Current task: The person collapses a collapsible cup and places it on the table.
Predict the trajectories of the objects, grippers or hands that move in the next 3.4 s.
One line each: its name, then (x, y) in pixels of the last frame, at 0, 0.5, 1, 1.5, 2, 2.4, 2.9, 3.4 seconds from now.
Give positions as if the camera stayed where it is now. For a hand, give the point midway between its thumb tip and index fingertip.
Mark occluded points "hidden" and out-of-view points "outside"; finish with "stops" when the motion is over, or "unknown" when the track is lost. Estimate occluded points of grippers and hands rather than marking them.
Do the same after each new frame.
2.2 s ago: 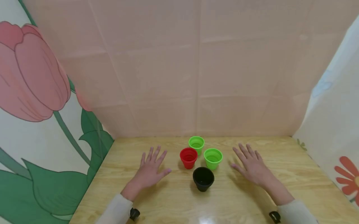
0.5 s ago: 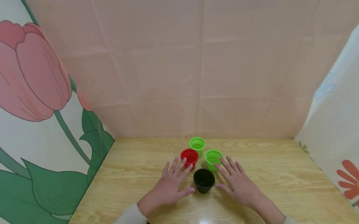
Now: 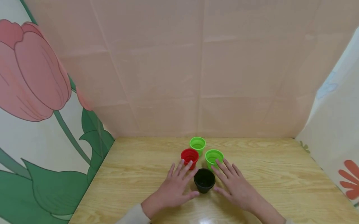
black collapsible cup: (205, 180) (205, 180) (205, 180) (203, 182) (201, 188) (204, 189) (203, 183) (203, 187)
right hand: (219, 178) (216, 182) (215, 186) (215, 183) (212, 181) (213, 182) (215, 176) (215, 178)

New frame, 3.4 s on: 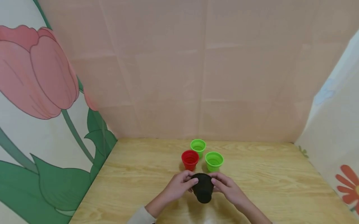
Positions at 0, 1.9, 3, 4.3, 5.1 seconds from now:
black collapsible cup: (203, 187) (201, 178) (202, 182) (201, 187) (199, 189)

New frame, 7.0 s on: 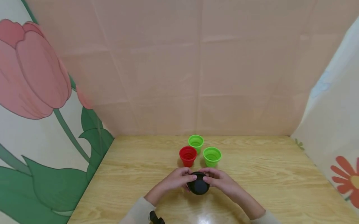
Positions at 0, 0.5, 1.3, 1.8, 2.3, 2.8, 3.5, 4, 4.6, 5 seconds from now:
black collapsible cup: (199, 183) (199, 183) (202, 179) (200, 176) (200, 175) (201, 172) (201, 172) (202, 175) (203, 177) (201, 172)
left hand: (203, 177) (203, 179) (203, 175) (202, 172) (203, 171) (203, 169) (204, 169) (204, 171) (204, 170) (201, 168)
right hand: (209, 175) (208, 176) (211, 171) (210, 169) (210, 171) (212, 168) stops

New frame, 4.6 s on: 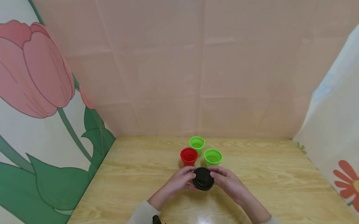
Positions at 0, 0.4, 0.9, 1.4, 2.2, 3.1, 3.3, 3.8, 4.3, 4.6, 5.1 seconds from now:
black collapsible cup: (203, 179) (201, 174) (199, 184) (198, 179) (199, 185) (199, 182) (199, 181) (200, 180) stops

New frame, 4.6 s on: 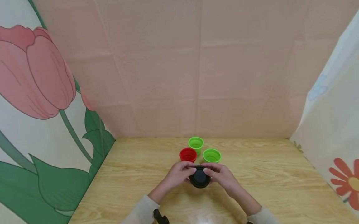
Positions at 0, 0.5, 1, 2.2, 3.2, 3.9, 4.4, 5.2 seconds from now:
black collapsible cup: (200, 177) (199, 178) (198, 174) (203, 172) (205, 175) (206, 175) (207, 176) (215, 179)
left hand: (203, 169) (202, 171) (201, 170) (206, 177) (206, 181) (207, 183) (205, 172) (214, 176)
right hand: (210, 168) (210, 169) (214, 169) (217, 167) (215, 170) (217, 169) (218, 170) (226, 172)

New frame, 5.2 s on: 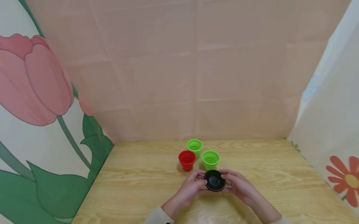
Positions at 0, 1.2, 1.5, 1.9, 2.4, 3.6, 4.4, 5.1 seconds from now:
black collapsible cup: (214, 180) (228, 181) (232, 182) stops
left hand: (214, 178) (227, 180) (230, 181) (233, 182) (233, 180) (218, 170) (213, 163) (213, 160)
right hand: (225, 173) (239, 176) (242, 177) (244, 176) (244, 175) (235, 164) (222, 162) (221, 162)

